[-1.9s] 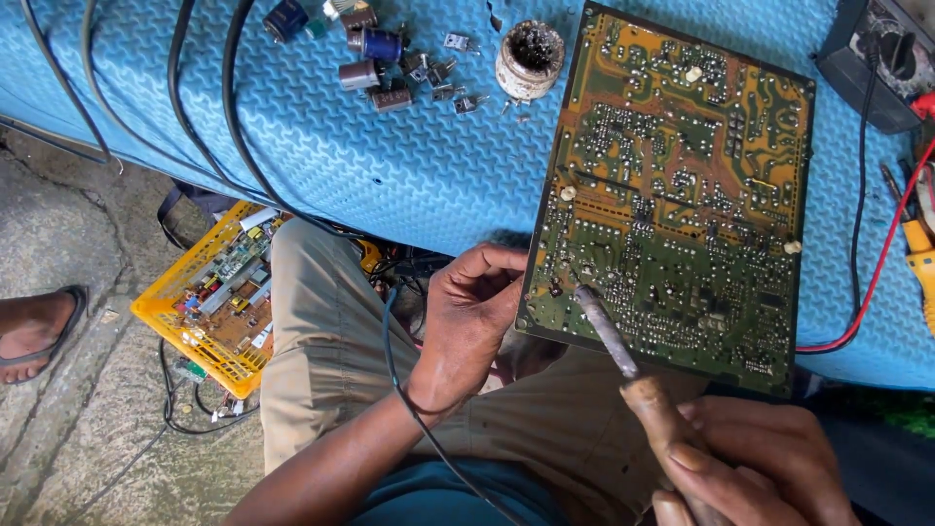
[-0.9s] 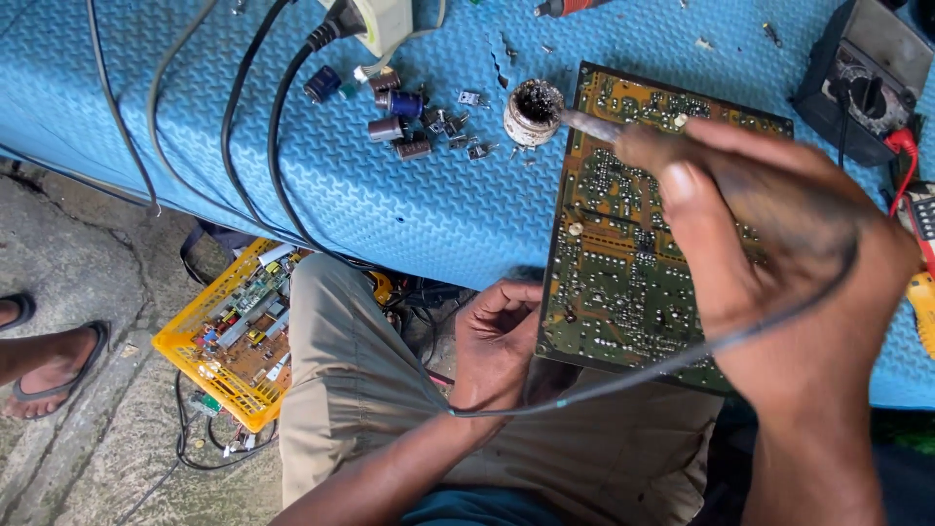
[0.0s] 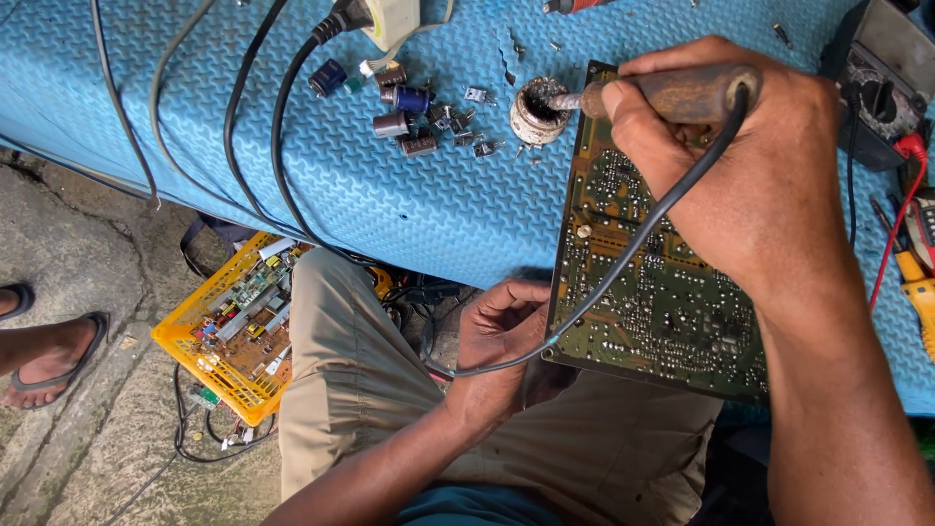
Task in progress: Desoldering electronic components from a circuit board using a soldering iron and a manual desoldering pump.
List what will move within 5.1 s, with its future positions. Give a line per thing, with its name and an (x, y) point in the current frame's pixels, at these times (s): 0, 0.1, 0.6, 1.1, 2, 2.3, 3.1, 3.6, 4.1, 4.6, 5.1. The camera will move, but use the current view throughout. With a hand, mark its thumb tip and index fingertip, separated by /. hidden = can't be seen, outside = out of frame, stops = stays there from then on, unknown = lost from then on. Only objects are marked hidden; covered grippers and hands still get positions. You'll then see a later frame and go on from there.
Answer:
soldering iron with wooden handle: (643, 98) (646, 104) (735, 403) (724, 400) (709, 404) (718, 408) (702, 408) (706, 409) (698, 416) (692, 415) (678, 418)
right hand: (616, 88)/(626, 81) (621, 96)/(629, 88) (805, 446)/(779, 389) (763, 434)/(764, 389) (730, 445)/(736, 400) (735, 452)/(749, 416) (721, 450)/(726, 411) (725, 457)/(732, 418) (724, 468)/(724, 429) (708, 467)/(713, 425) (698, 476)/(704, 433)

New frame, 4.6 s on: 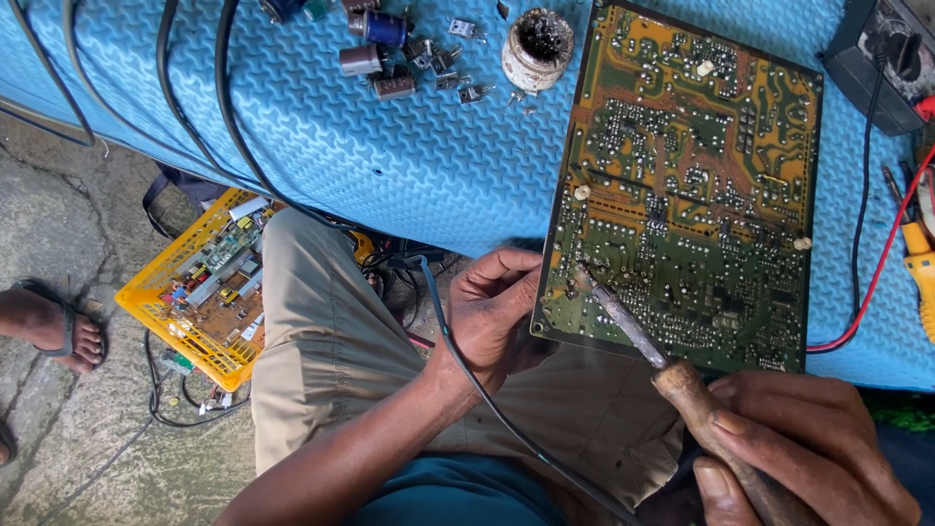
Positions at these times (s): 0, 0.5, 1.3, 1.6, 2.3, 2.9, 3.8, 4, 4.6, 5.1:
right hand: (706, 452)/(714, 408) (695, 462)/(704, 417) (701, 458)/(707, 409) (701, 444)/(711, 409) (704, 442)/(715, 404) (708, 446)/(722, 408) (709, 445)/(718, 401) (714, 446)/(722, 402) (730, 444)/(736, 394) (731, 443)/(737, 390)

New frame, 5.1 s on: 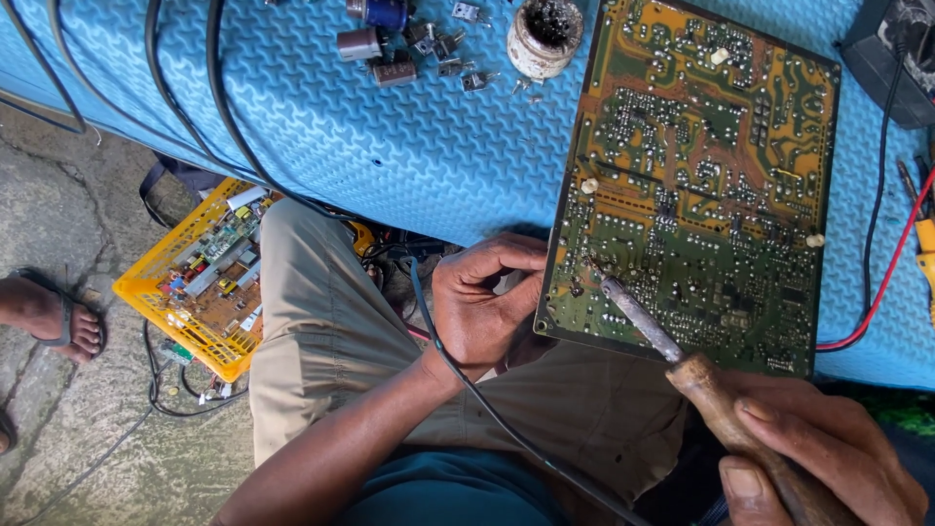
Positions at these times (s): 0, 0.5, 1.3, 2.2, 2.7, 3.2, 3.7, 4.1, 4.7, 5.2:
right hand: (740, 446)/(748, 391) (735, 445)/(751, 388) (720, 433)/(722, 398) (711, 434)/(712, 401) (705, 432)/(711, 395) (752, 410)/(741, 382) (761, 429)/(747, 385) (724, 432)/(724, 387) (722, 433)/(724, 398) (741, 440)/(736, 396)

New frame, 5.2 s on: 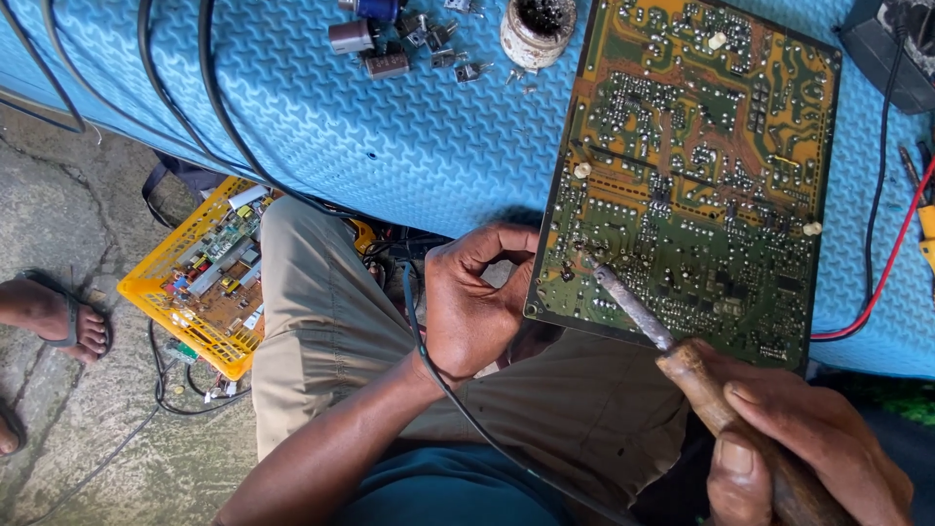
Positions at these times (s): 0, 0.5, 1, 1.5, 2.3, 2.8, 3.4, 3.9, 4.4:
soldering iron with wooden handle: (697, 381) (694, 379) (697, 375) (703, 373) (677, 383) (668, 382) (673, 382) stops
right hand: (737, 428)/(732, 384) (732, 423)/(727, 384) (727, 421)/(727, 376) (722, 429)/(727, 376) (690, 440)/(692, 400) (680, 436)/(676, 391) (688, 440)/(684, 394) (685, 445)/(682, 397) (689, 438)/(701, 380)

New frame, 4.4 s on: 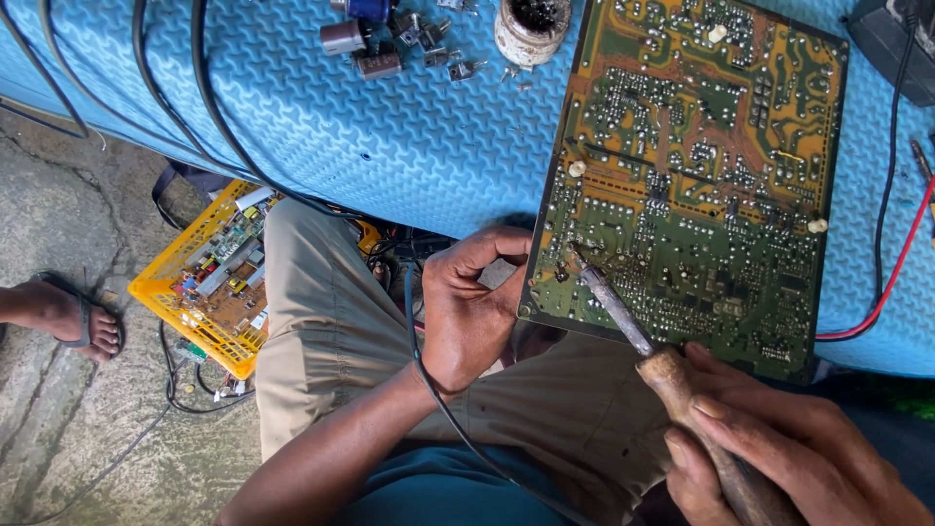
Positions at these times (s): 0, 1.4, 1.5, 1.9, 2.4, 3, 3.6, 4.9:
soldering iron with wooden handle: (673, 384) (688, 387) (683, 385) (684, 383) (670, 387) (638, 390) (645, 389) (651, 387)
right hand: (687, 441)/(699, 381) (693, 455)/(707, 393) (687, 451)/(695, 387) (691, 443)/(696, 380) (684, 449)/(696, 392) (638, 439)/(667, 407) (646, 435)/(670, 404) (649, 442)/(668, 396)

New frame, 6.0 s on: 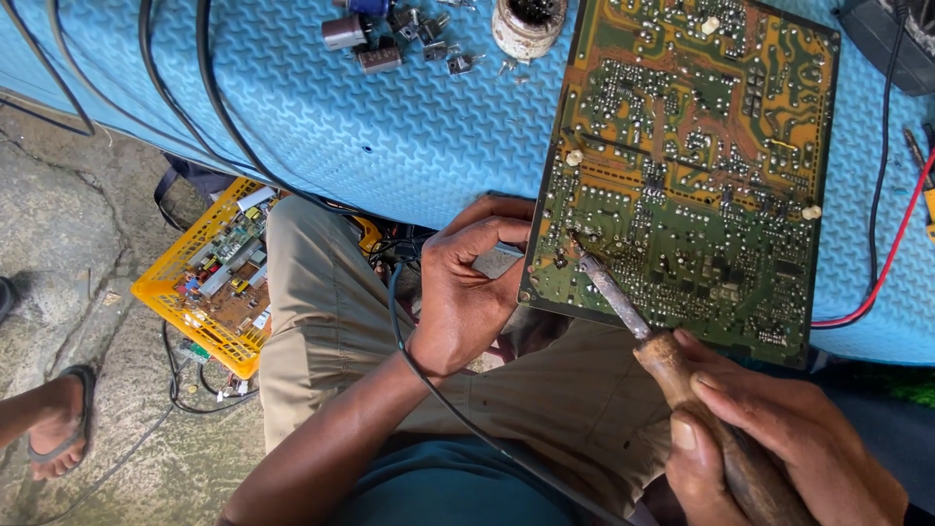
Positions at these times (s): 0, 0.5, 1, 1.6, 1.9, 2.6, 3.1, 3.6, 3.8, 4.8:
soldering iron with wooden handle: (672, 370) (690, 367) (692, 352) (699, 356) (696, 354) (693, 352) (691, 352) (697, 353) (695, 353) (755, 354)
left hand: (565, 254)/(557, 234) (555, 242)/(554, 241) (547, 237)/(551, 240) (550, 238)/(551, 244) (557, 240)/(556, 246) (549, 238)/(548, 245) (548, 244)/(549, 254) (550, 248)/(555, 248) (551, 247)/(552, 251) (545, 337)/(547, 346)
right hand: (686, 405)/(688, 383) (688, 420)/(690, 369) (688, 408)/(705, 363) (700, 422)/(711, 364) (713, 446)/(708, 364) (702, 411)/(707, 357) (775, 511)/(718, 367) outside/(728, 369) outside/(721, 360) (790, 383)/(733, 331)

